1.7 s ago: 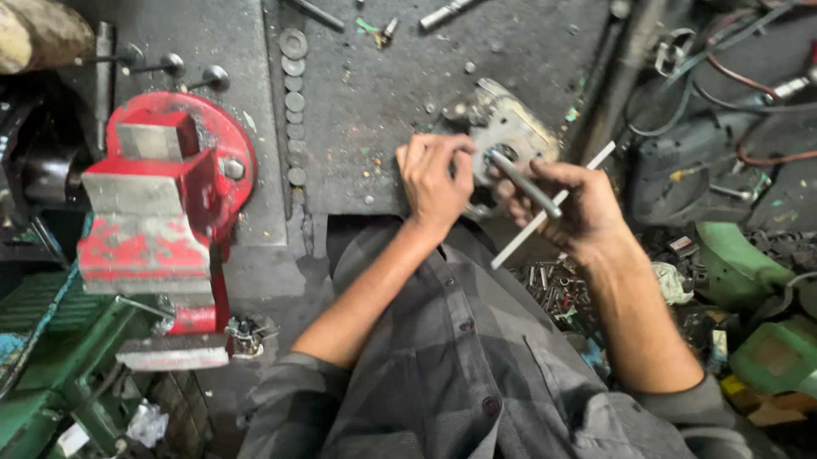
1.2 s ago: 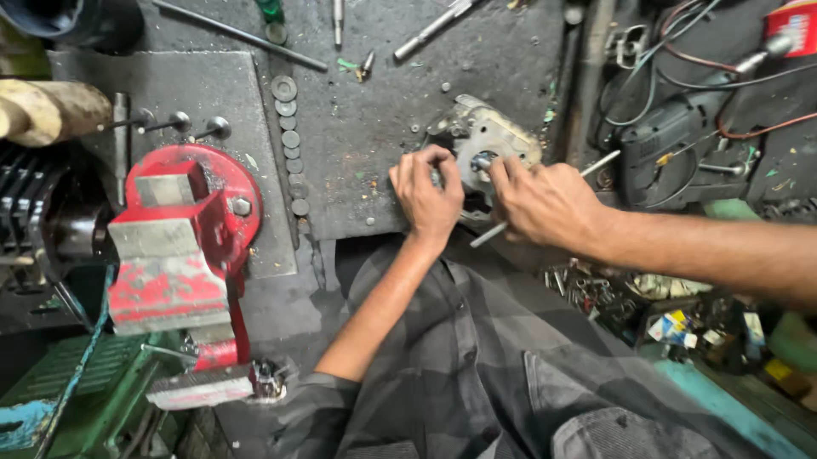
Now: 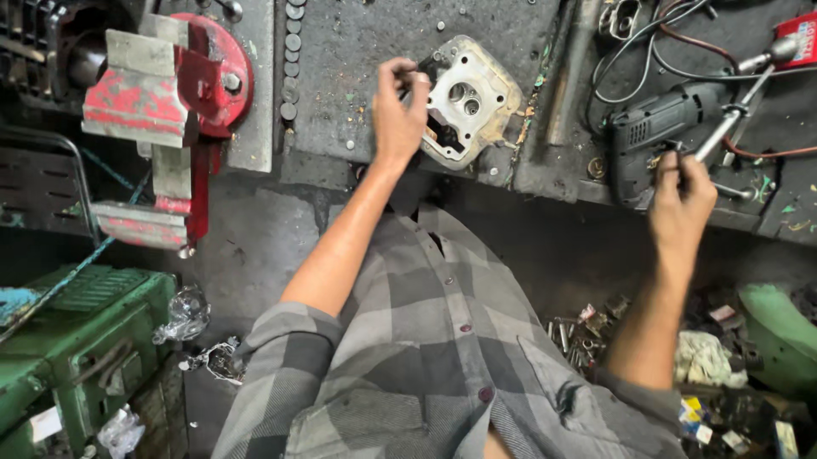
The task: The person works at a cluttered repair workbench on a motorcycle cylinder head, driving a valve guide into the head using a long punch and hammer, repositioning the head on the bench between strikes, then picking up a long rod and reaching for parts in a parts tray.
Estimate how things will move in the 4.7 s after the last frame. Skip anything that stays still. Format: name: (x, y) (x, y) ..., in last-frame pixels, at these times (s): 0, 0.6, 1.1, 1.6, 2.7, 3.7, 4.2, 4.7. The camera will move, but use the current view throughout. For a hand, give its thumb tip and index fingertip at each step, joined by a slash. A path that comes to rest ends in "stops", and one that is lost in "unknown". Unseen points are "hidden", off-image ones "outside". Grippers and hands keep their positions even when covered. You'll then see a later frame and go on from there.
aluminium cylinder head: (465, 102) (457, 103) (457, 103) (457, 103) (457, 103) (457, 103) (457, 103) (453, 114)
T-handle valve seat cutter: (720, 131) (698, 138) hidden hidden (690, 62) outside stops
steel engine valve: (230, 9) (230, 9) (230, 9) (230, 9) (230, 9) (230, 9) outside (528, 189)
left hand: (419, 77)/(408, 67) (321, 105)/(309, 101) (289, 138)/(277, 149) (290, 142)/(279, 150) (336, 83)/(330, 81) (386, 118)/(380, 110) (369, 103)/(364, 98) (485, 54)/(496, 42)
right hand: (671, 163)/(664, 173) (640, 150)/(681, 136) unknown

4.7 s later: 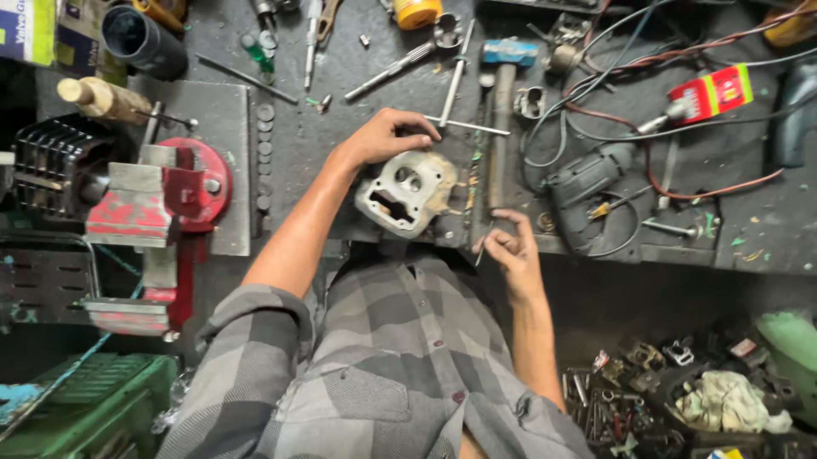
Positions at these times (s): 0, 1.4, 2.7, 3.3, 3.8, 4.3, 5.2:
aluminium cylinder head: (406, 191) (341, 185) (356, 217) (356, 221) (356, 222) (353, 224) (327, 198)
steel engine valve: (483, 250) hidden (354, 235) (350, 244) (348, 246) (347, 248) hidden
left hand: (428, 141)/(436, 130) (343, 222)/(293, 193) (356, 253)/(348, 234) (356, 255)/(346, 236) (357, 256)/(346, 238) (357, 255)/(345, 238) (317, 219)/(332, 207)
right hand: (485, 241)/(496, 211) (408, 210)/(414, 197) (373, 239)/(361, 230) (365, 256)/(354, 239) (363, 259)/(354, 238) (361, 257)/(352, 238) (356, 183)/(337, 166)

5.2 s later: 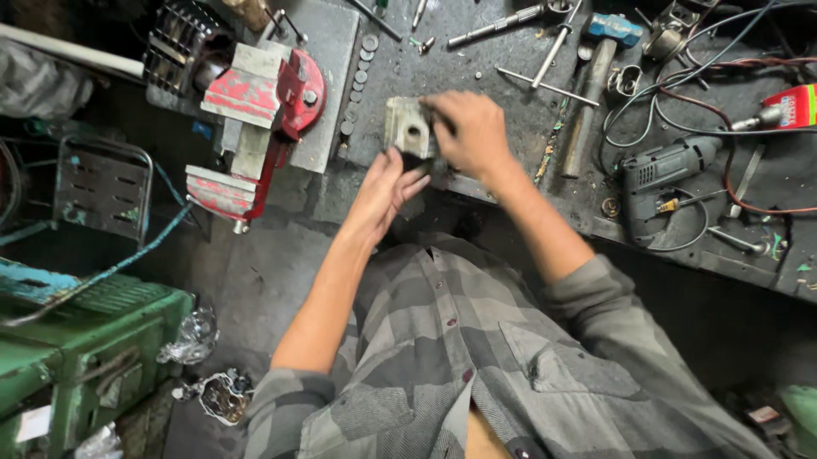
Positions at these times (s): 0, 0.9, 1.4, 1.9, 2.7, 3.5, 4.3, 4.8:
aluminium cylinder head: (415, 130) (455, 114) (448, 119) (466, 119) (465, 126) (464, 121) (468, 121) (466, 135)
left hand: (398, 150)/(410, 147) (456, 150)/(444, 72) (445, 153)/(442, 82) (472, 158)/(457, 80) (467, 161)/(464, 93) (465, 164)/(463, 91) (474, 161)/(469, 89) (472, 157)/(447, 97)
right hand: (441, 125)/(428, 105) (455, 106)/(452, 77) (457, 110)/(448, 79) (468, 107)/(452, 74) (461, 120)/(461, 74) (456, 115)/(458, 79) (461, 111)/(456, 72) (474, 139)/(463, 81)

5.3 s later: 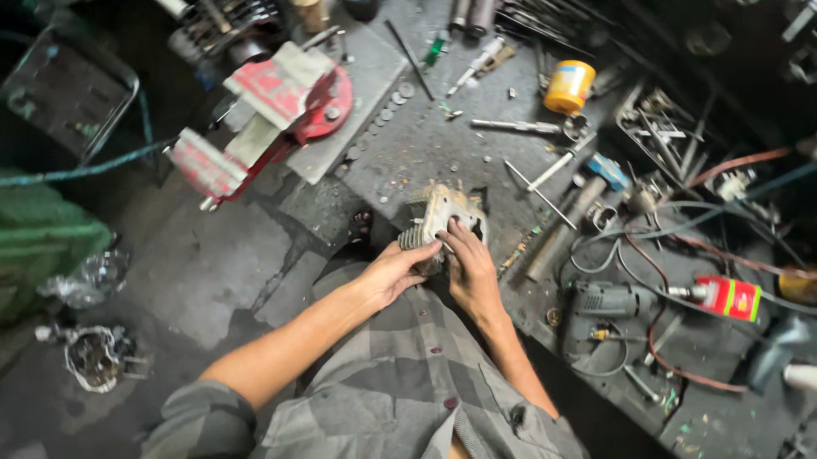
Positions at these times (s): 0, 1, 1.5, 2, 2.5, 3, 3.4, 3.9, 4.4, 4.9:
aluminium cylinder head: (443, 223) (391, 202) (392, 203) (400, 210) (399, 212) (397, 214) (395, 223) (422, 188) (436, 176) (436, 172)
steel engine valve: hidden hidden hidden hidden (404, 87) (375, 78) stops
left hand: (433, 244)/(437, 239) (370, 226)/(368, 216) (371, 227)/(373, 218) (370, 225)/(369, 212) (378, 232)/(363, 200) (382, 243)/(361, 211) (360, 203)/(358, 214) (390, 160)/(381, 174) (407, 145)/(401, 157) (408, 157)/(403, 165)
right hand: (455, 257)/(444, 230) (390, 229)/(387, 213) (382, 217)/(387, 200) (750, 88)/(746, 92) (407, 95)/(409, 69) (432, 69)/(436, 72) (442, 223)/(442, 225) (459, 202)/(466, 216) (467, 188)/(480, 203) (463, 177)/(474, 164)

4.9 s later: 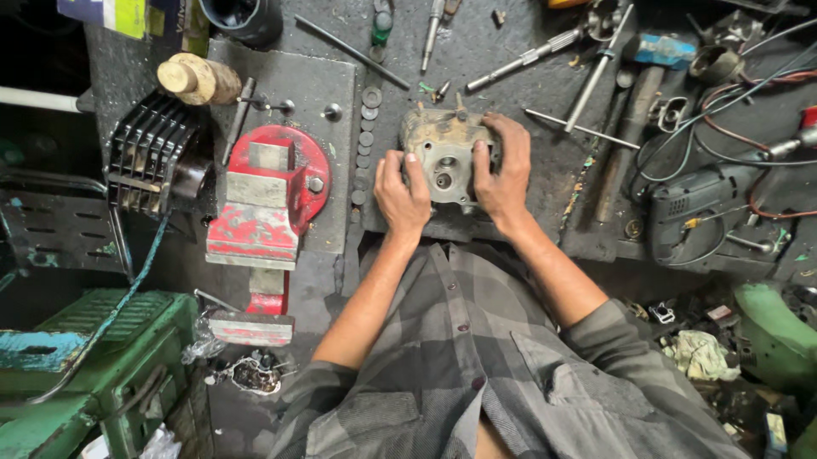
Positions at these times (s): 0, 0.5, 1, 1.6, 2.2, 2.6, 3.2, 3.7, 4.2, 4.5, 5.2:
aluminium cylinder head: (449, 158) (454, 161) (433, 147) (421, 143) (435, 137) (444, 145) (449, 150) stops
T-handle valve seat cutter: (587, 91) (587, 91) (587, 91) (587, 91) (587, 91) (587, 91) (578, 60) (531, 229) (491, 274) (489, 315) (422, 392)
left hand: (410, 155)/(408, 162) (414, 160)/(414, 166) (402, 139)/(398, 147) (422, 186)/(367, 150) (398, 159)/(395, 95) (404, 111)/(434, 69) (424, 193)/(434, 190) (483, 225)/(486, 200) (444, 263)/(459, 249) (458, 303)/(467, 287) (405, 369)/(407, 358)
right hand: (480, 143)/(487, 122) (480, 154)/(494, 126) (454, 172)/(470, 130) (573, 207)/(571, 193) (545, 168)/(537, 161) (537, 143)/(529, 134) (536, 75)/(549, 84) (514, 246)/(517, 228) (512, 284)/(506, 274) (486, 312)/(479, 300) (423, 371)/(412, 359)

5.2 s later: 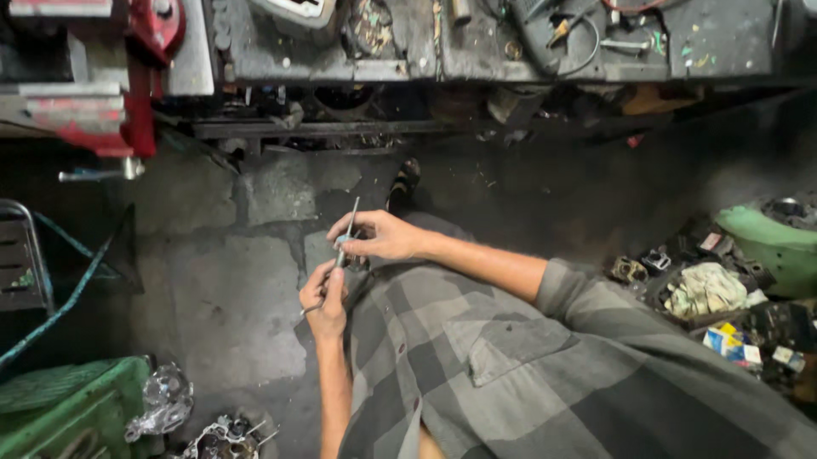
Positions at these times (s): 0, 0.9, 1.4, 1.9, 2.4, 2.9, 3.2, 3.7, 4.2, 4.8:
T-handle valve seat cutter: (342, 255) (329, 256) (316, 287) (290, 286) (264, 269) (326, 278) (334, 299) (324, 260) (317, 232) (319, 233)
dark striped rag: hidden hidden hidden hidden (406, 130) (347, 205) (355, 275) (355, 246) (355, 195) hidden
left hand: (337, 271)/(340, 263) (326, 269)/(343, 275) (319, 311)/(337, 309) (294, 305)/(310, 299) (267, 281)/(282, 274) (327, 287)/(320, 282) (339, 295)/(327, 288) (330, 243)/(322, 228) (325, 227)/(335, 237) (310, 232)/(326, 240)
right hand: (346, 245)/(333, 240) (354, 231)/(350, 224) (317, 129)/(306, 105) (293, 154)/(289, 114) (467, 56)/(440, 37) (364, 258)/(351, 229) (375, 281)/(367, 268) (374, 255)/(372, 243) (372, 192)/(362, 183) (343, 100)/(336, 109)

